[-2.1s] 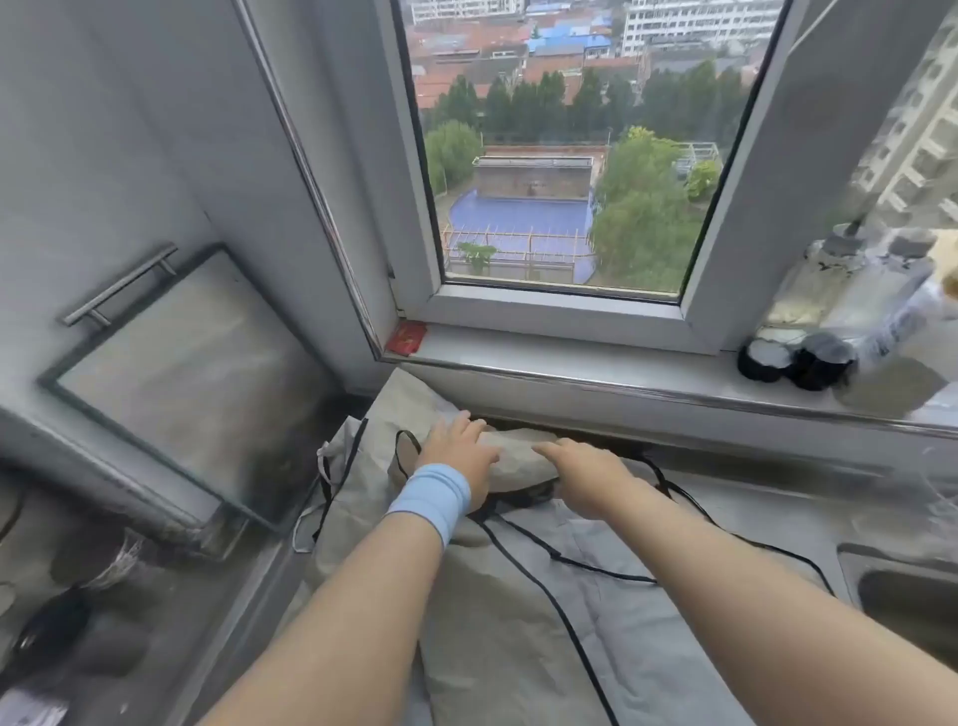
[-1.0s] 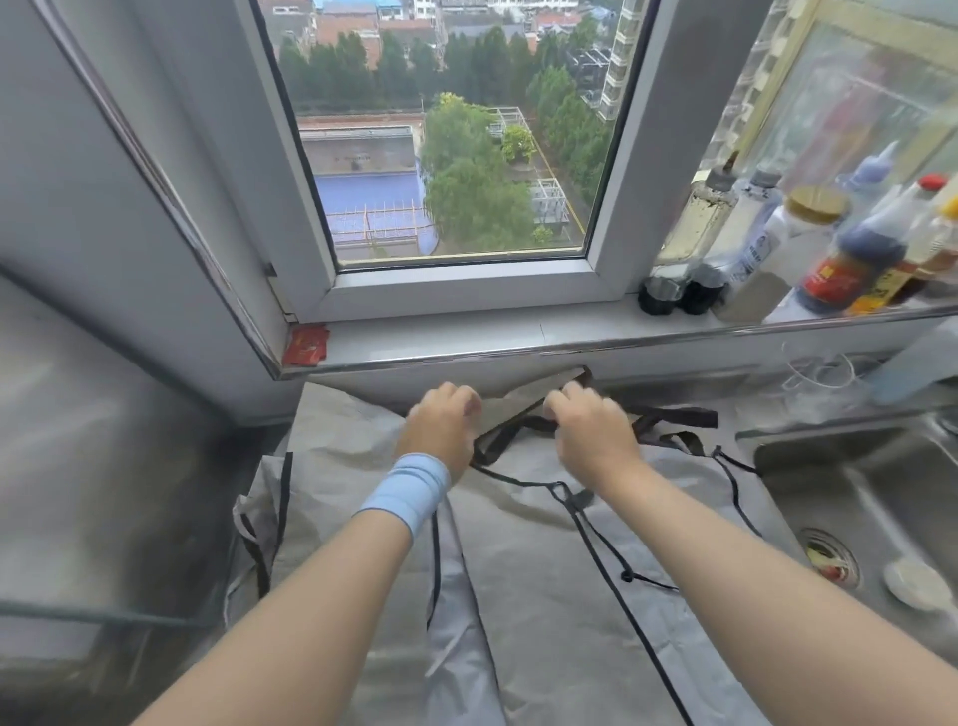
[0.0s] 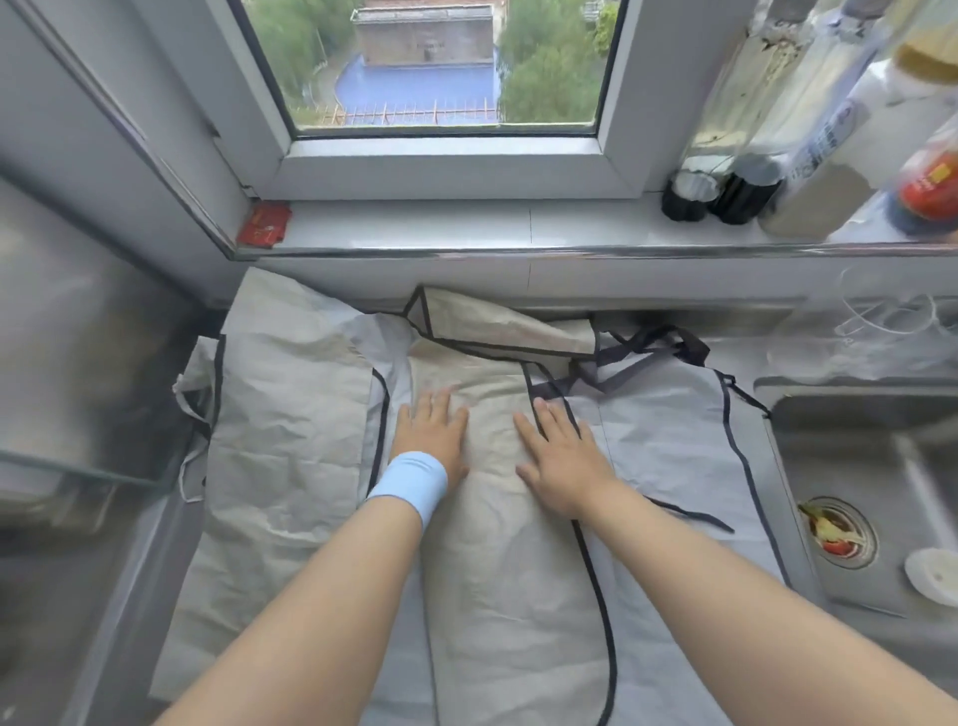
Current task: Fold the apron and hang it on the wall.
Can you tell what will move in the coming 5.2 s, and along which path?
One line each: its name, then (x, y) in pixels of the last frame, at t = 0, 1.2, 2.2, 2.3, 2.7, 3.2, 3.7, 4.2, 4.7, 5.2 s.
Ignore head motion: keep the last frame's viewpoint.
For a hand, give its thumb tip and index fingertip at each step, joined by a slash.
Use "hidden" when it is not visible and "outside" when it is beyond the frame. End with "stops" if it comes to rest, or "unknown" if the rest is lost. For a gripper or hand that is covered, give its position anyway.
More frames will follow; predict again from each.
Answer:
beige apron with black trim and bear print: (569, 531) (564, 570) (597, 619) (574, 640) (487, 584) (495, 577) (513, 516) (502, 520) (486, 522) (491, 520)
left hand: (463, 458)/(465, 404) outside/(552, 600) (670, 622)/(661, 615) (637, 595)/(637, 616) (447, 630)/(430, 624) (478, 534)/(484, 529) (530, 441)/(558, 409) (545, 403)/(527, 368) (379, 362)/(383, 374) (459, 477)/(485, 457)
right hand: (519, 460)/(519, 408) (609, 664)/(597, 591) (693, 681)/(688, 658) (630, 689)/(646, 675) (507, 624)/(495, 587) (548, 534)/(531, 511) (616, 455)/(602, 448) (510, 367)/(507, 364) (493, 417)/(470, 398) (516, 392)/(512, 400)

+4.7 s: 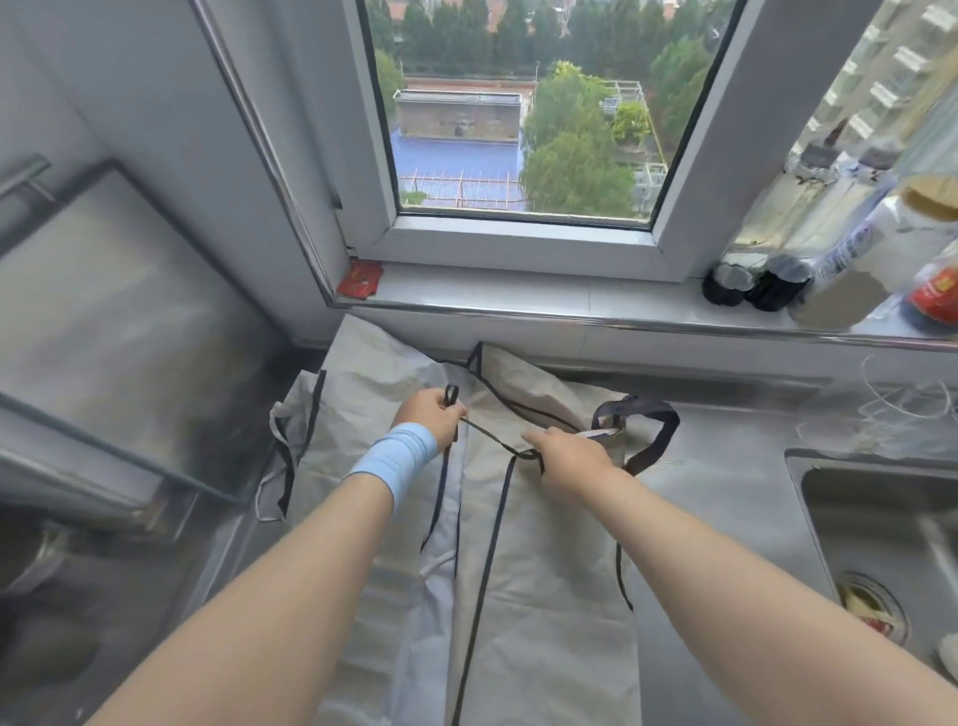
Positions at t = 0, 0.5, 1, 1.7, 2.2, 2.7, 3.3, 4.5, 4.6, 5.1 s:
beige apron with black trim and bear print: (546, 561) (552, 560) (552, 557) (558, 519) (564, 497) (559, 495) (567, 506) (565, 481) stops
left hand: (460, 406)/(462, 417) (522, 517)/(543, 501) (513, 417)/(532, 406) (542, 389)/(554, 381) (542, 325)/(561, 310) (495, 317)/(523, 287) (576, 419)/(583, 417) (576, 354)/(586, 335) (563, 370)/(562, 362) (522, 291)/(525, 261)
right hand: (553, 464)/(530, 446) (578, 443)/(575, 449) (541, 461)/(517, 419) (595, 399)/(590, 397) (601, 332)/(613, 329) (632, 327)/(641, 351) (624, 377)/(616, 367) (591, 257)/(579, 223) (605, 259)/(594, 243) (563, 367)/(545, 375)

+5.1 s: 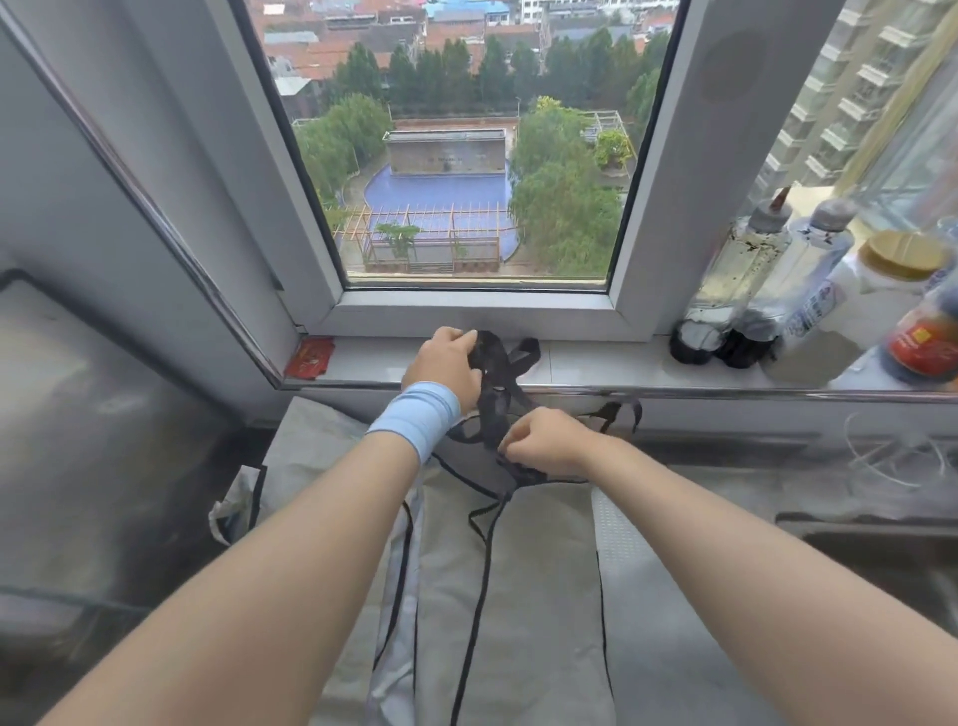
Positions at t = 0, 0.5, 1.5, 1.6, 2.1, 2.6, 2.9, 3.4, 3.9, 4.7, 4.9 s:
beige apron with black trim and bear print: (521, 591) (526, 624) (542, 613) (550, 614) (562, 617) (577, 631) (561, 664) (556, 705) outside outside outside
left hand: (472, 370)/(475, 335) (544, 509)/(569, 479) (585, 492)/(582, 480) (584, 494)/(586, 489) (601, 453)/(596, 455) (588, 494)/(598, 496) (534, 623)/(538, 562) outside/(522, 649) outside outside outside
right hand: (518, 452)/(502, 459) (619, 508)/(613, 519) (602, 562)/(605, 572) (614, 563)/(619, 572) (617, 538)/(622, 537) (639, 537)/(633, 490) (557, 590)/(564, 533) (537, 720)/(544, 639) outside/(570, 722) outside outside

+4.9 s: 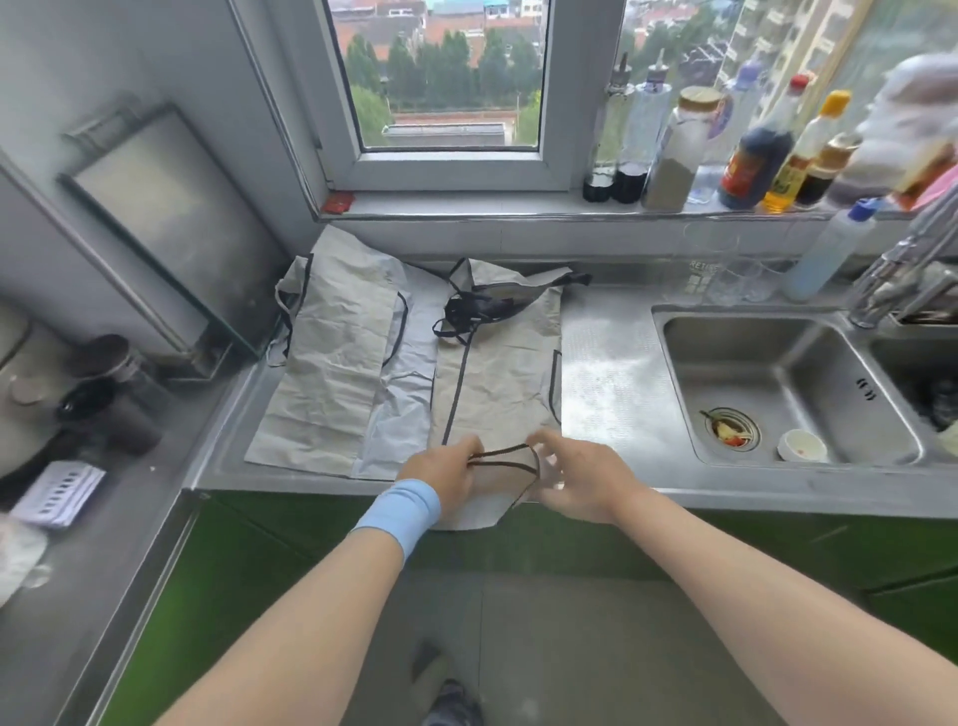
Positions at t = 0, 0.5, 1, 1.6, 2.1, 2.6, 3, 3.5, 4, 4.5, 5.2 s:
beige apron with black trim and bear print: (498, 397) (517, 383) (526, 383) (516, 382) (508, 385) (497, 363) (504, 367) (509, 359) (502, 361) (503, 370) (498, 350)
left hand: (465, 466)/(475, 453) (488, 451)/(490, 443) (474, 363)/(491, 336) (454, 312)/(466, 314) (441, 323)/(438, 328) (433, 311)/(425, 306) (529, 281)/(528, 286) (522, 270)/(524, 274) (477, 308)/(476, 312) (450, 322)/(451, 317) (440, 258)/(434, 226)
right hand: (530, 486)/(530, 453) (558, 445)/(560, 444) (571, 377)/(566, 379) (526, 346)/(518, 352) (462, 315)/(445, 316) (483, 282)/(456, 268) (542, 311)/(542, 318) (547, 311)/(539, 307) (524, 321)/(518, 298) (514, 317)/(487, 296) (520, 244)/(522, 224)

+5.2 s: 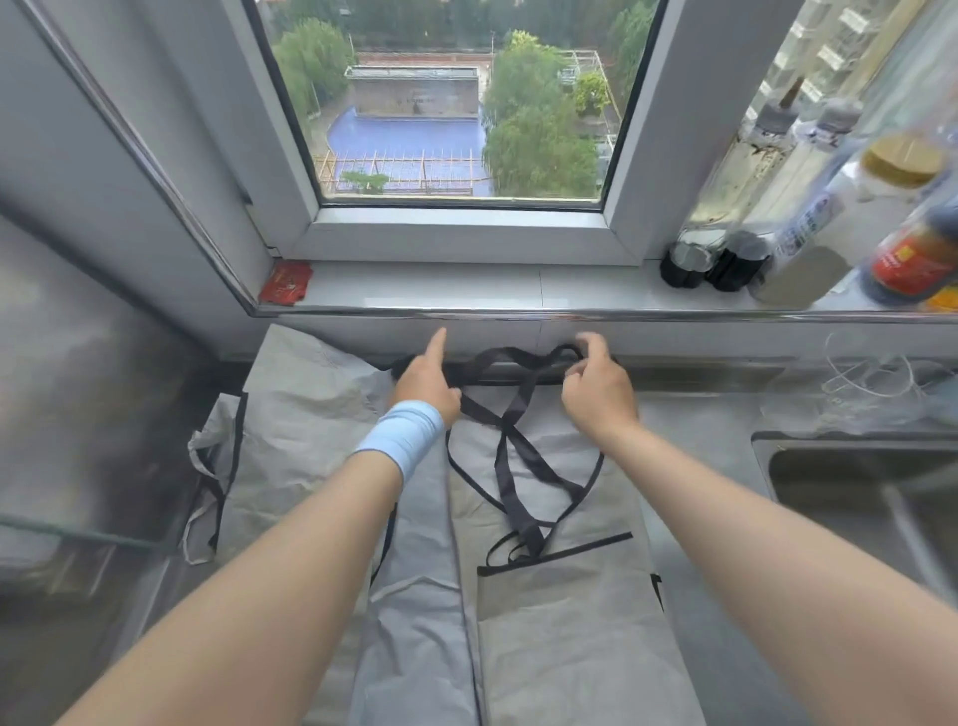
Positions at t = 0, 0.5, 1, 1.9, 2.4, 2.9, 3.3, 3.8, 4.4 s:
beige apron with black trim and bear print: (557, 566) (558, 568) (565, 587) (577, 631) outside (564, 603) (554, 558) (561, 556) (553, 570)
left hand: (453, 390)/(441, 332) (525, 513)/(519, 510) (519, 491)/(521, 468) outside outside (488, 542)/(492, 525) (470, 497)/(482, 467) (550, 552)/(535, 484) (486, 592)/(452, 578)
right hand: (582, 374)/(582, 335) (572, 435)/(566, 439) (587, 549)/(577, 537) outside outside (609, 539)/(601, 519) (586, 483)/(591, 469) (610, 475)/(592, 425) (562, 592)/(553, 536)

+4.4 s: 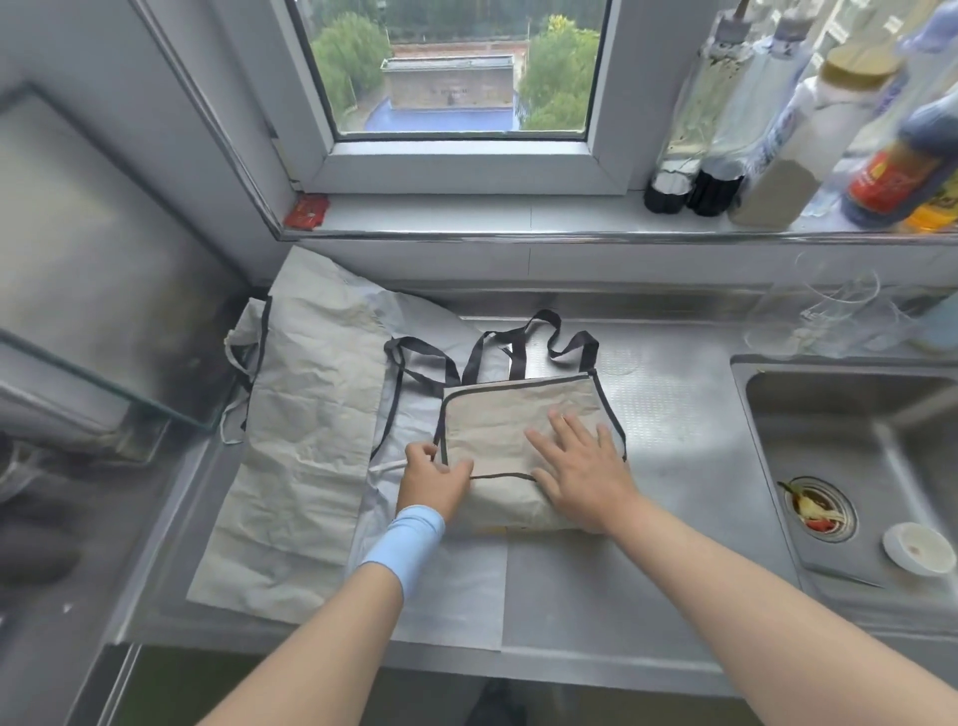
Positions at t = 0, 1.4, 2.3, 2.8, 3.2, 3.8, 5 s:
beige apron with black trim and bear print: (527, 449) (542, 476) (545, 468) (530, 466) (531, 468) (535, 460) (527, 446)
left hand: (467, 461)/(439, 452) (492, 535)/(509, 511) (479, 469)/(491, 453) (532, 483)/(529, 453) (481, 463)/(488, 426) (511, 488)/(507, 451) (497, 454)/(504, 423)
right hand: (534, 467)/(531, 425) (580, 514)/(602, 528) (584, 450)/(610, 441) (564, 459)/(561, 418) (568, 464)/(557, 422) (560, 494)/(562, 474) (564, 441)/(554, 407)

